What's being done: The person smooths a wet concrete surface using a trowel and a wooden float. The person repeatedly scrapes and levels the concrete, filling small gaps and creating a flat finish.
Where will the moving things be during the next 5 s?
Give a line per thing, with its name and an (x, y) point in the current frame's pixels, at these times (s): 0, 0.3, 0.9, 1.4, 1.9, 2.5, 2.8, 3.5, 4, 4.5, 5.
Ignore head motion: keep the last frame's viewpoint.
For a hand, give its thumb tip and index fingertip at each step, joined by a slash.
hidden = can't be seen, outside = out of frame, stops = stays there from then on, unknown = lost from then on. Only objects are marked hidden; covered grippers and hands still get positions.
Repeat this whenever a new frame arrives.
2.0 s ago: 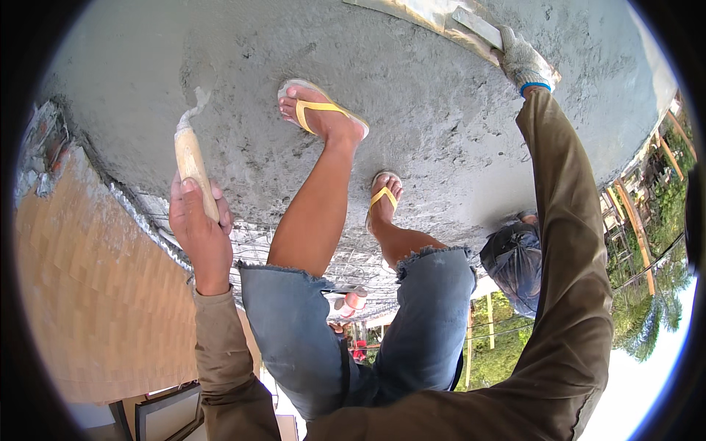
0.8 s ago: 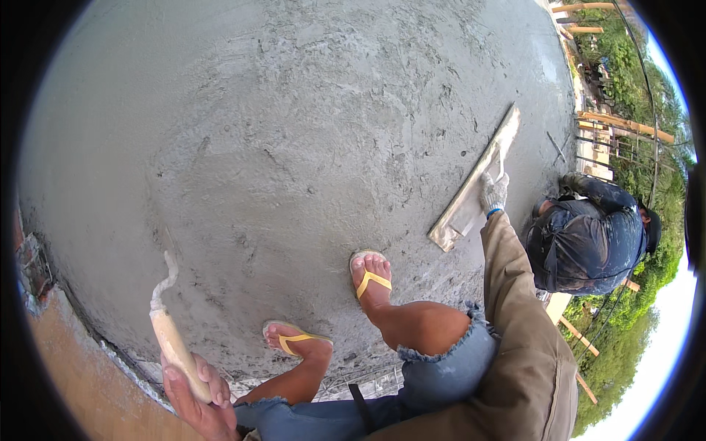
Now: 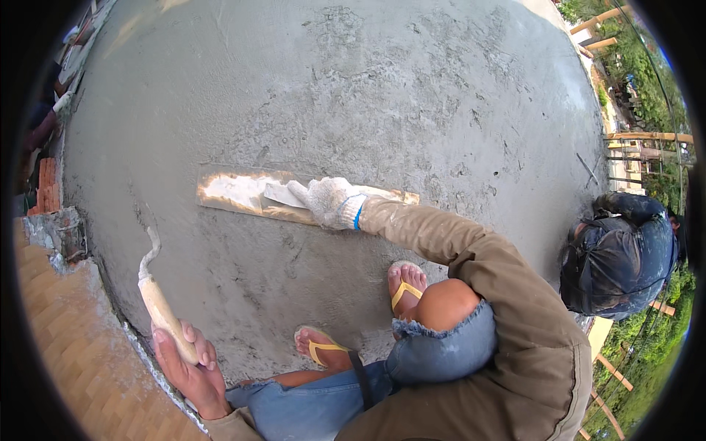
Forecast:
pointed trowel with wooden handle: (150, 290) (161, 293) (182, 294) (183, 292) (179, 294) (174, 304) (167, 324) (136, 331) (145, 336) (164, 313) (164, 325)
long wooden float: (300, 200) (308, 192) (470, 130) (499, 152) (307, 121) (344, 179) (442, 118) (274, 156) (290, 224) (435, 129) (512, 220)
left hand: (153, 331)/(167, 313) (161, 330)/(169, 307) (182, 324)/(189, 307) (187, 320)/(192, 298) (184, 321)/(187, 300) (180, 336)/(186, 312) (175, 353)/(178, 329) (146, 370)/(152, 342) (151, 364)/(162, 356) (166, 345)/(178, 339) (163, 353)/(174, 345)
right hand: (317, 213)/(298, 184) (312, 200)/(279, 183) (473, 138)/(484, 115) (498, 148)/(518, 136) (305, 123)/(306, 90) (374, 191)/(355, 166) (446, 123)/(458, 95) (271, 163)/(266, 130) (291, 229)/(267, 215) (434, 133)/(453, 113) (513, 217)/(533, 217)

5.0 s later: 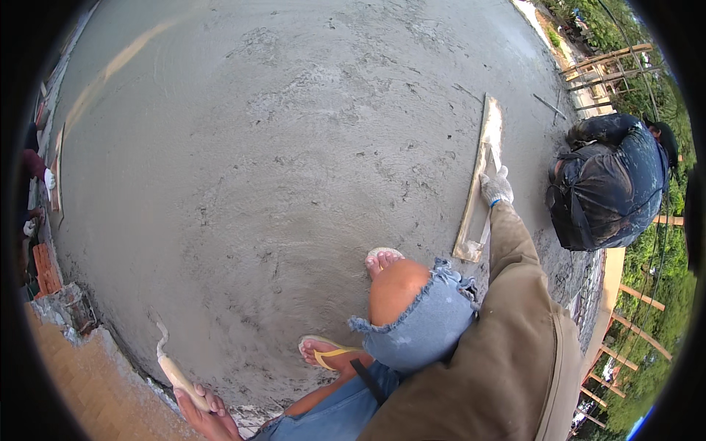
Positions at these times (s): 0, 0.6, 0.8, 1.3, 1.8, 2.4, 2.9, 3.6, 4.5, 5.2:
pointed trowel with wooden handle: (169, 366) (162, 353) (173, 333) (189, 320) (190, 312) (170, 317) (275, 419) (322, 395) (320, 387) (326, 386)
long wooden float: (483, 179) (426, 135) (387, 144) (496, 219) (435, 93) (327, 168) (368, 109) (350, 139) (353, 153) (360, 149)
left hand: (173, 391)/(183, 382) (173, 371)/(183, 368) (182, 354)/(191, 349) (210, 344)/(204, 344) (194, 329)/(190, 322) (172, 343)/(179, 329) (290, 415)/(287, 414) (333, 388)/(335, 390) (332, 378)/(335, 381) (333, 375)/(338, 376)
right hand: (482, 175)/(504, 169) (427, 132)/(445, 124) (394, 153)/(408, 130) (499, 212)/(515, 213) (429, 82)/(447, 77) (354, 174)/(347, 143) (376, 120)/(379, 87) (366, 154)/(364, 114) (372, 165)/(369, 130) (379, 159)/(379, 125)

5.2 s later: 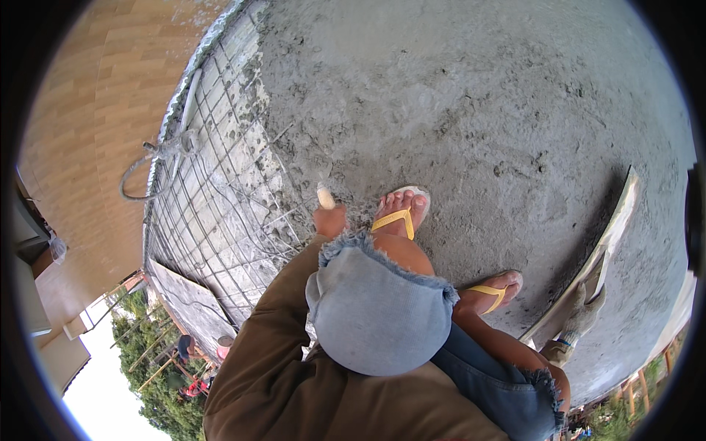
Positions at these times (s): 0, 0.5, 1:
pointed trowel with wooden handle: (324, 195) (342, 214) (338, 199)
left hand: (342, 205)/(341, 211) (356, 224)/(353, 227) (354, 209)/(351, 212)

